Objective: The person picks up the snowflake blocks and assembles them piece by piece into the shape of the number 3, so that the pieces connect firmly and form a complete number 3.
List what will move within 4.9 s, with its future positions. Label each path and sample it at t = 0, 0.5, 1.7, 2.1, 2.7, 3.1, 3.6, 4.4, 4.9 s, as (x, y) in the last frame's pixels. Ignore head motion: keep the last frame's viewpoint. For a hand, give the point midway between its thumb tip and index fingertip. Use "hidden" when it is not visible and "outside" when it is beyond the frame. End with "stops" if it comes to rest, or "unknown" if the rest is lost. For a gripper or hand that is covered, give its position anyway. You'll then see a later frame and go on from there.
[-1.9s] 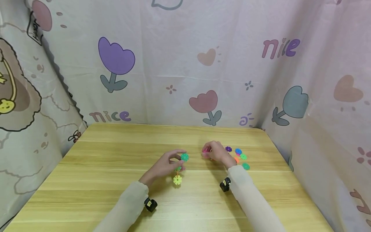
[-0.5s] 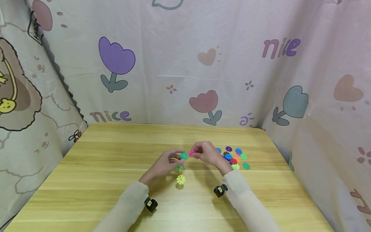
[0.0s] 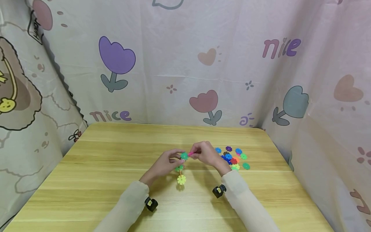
pink snowflake block: (191, 154) (190, 155) (186, 155) (182, 155) stops
orange snowflake block: hidden hidden hidden (216, 157) (216, 157) (216, 156) (215, 155) (211, 154) (204, 151)
right hand: (186, 158) (186, 158) (188, 155) (204, 150) (212, 156) (212, 158) (211, 159) (206, 154) (199, 152)

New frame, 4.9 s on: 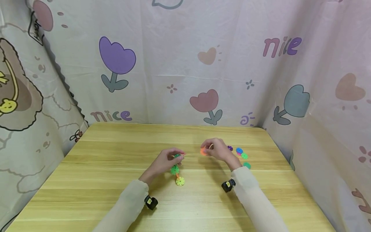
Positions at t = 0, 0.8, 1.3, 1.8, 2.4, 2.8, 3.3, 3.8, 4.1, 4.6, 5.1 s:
multicolored snowflake block chain: (175, 169) (175, 170) (176, 170) (176, 170) (176, 169) (175, 168) (177, 169) (176, 173) (175, 174) (176, 175) (177, 177)
orange snowflake block: (204, 151) (193, 150) (191, 152) (190, 153) (190, 153) (189, 153) (189, 151) (182, 151) (182, 152) (179, 153) (177, 154)
right hand: (199, 152) (188, 151) (186, 152) (185, 152) (186, 153) (184, 153) (186, 150) (203, 146) (211, 149) (218, 158) (217, 157)

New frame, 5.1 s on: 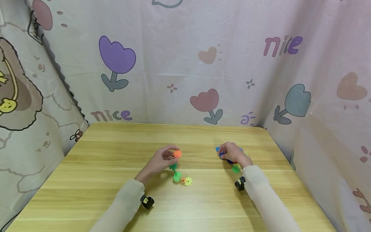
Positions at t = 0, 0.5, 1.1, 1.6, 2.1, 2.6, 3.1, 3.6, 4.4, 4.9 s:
dark blue snowflake block: (222, 155) (216, 152) (202, 150) (193, 152) (190, 151) (188, 152) (187, 154) (187, 154) (184, 157) (182, 160)
right hand: (217, 157) (210, 155) (197, 151) (188, 153) (185, 152) (184, 154) (182, 156) (183, 155) (186, 157) (203, 151)

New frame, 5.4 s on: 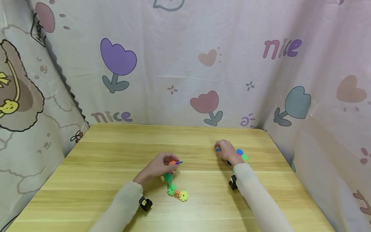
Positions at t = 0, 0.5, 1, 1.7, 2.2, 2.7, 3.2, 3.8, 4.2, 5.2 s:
multicolored snowflake block chain: (172, 189) (173, 188) (177, 185) stops
light blue snowflake block: (218, 150) (218, 151) (216, 151) (201, 150) (192, 150) (188, 151) (185, 153) (186, 155) stops
right hand: (213, 151) (213, 154) (211, 152) (196, 149) (187, 150) (182, 151) (180, 153) (180, 154) stops

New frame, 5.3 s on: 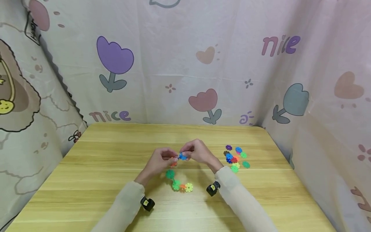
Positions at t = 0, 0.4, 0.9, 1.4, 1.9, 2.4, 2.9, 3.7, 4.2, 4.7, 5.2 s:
multicolored snowflake block chain: (176, 185) (177, 184) (177, 186) (180, 185) (180, 185) (179, 184) (181, 184) (184, 184) (184, 184) (183, 187) (182, 187)
light blue snowflake block: (229, 156) (229, 156) (228, 156) (228, 156) (223, 154) (210, 150) (198, 150) (188, 152) (186, 153) stops
right hand: (177, 155) (193, 147) (223, 154) (225, 156) (218, 153) (207, 151) (194, 152) (183, 155) stops

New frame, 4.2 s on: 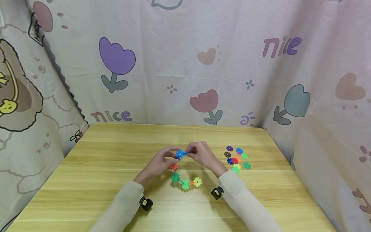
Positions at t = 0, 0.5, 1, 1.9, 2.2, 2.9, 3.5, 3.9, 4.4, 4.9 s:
multicolored snowflake block chain: (185, 184) (184, 187) (182, 188) (182, 189) (180, 189) (181, 188) (177, 189) stops
brown snowflake block: (227, 154) (227, 154) (227, 154) (227, 154) (227, 154) (227, 154) (227, 154) (226, 156) (220, 156) (210, 154)
right hand: (182, 156) (181, 155) (181, 156) (180, 157) (182, 158) (216, 150) (224, 154) (223, 156) (217, 156) (207, 154)

